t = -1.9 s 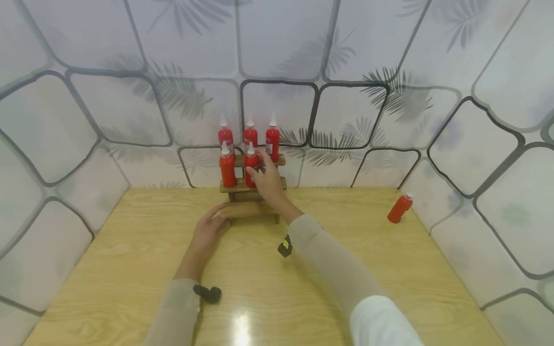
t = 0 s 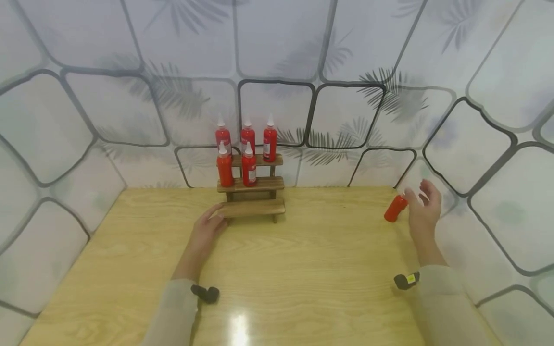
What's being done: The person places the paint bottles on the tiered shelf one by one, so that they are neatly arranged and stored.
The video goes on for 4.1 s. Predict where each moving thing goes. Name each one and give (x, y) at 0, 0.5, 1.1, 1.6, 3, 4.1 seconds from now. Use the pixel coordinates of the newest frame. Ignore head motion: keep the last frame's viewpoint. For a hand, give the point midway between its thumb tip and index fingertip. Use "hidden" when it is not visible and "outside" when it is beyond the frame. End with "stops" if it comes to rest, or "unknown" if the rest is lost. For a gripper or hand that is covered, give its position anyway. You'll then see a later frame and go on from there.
red paint bottle with white cap: (396, 207) (396, 206) (396, 206) (393, 207) (309, 172) (271, 168)
right hand: (413, 183) (404, 197) (403, 196) (400, 195) (313, 161) (269, 157)

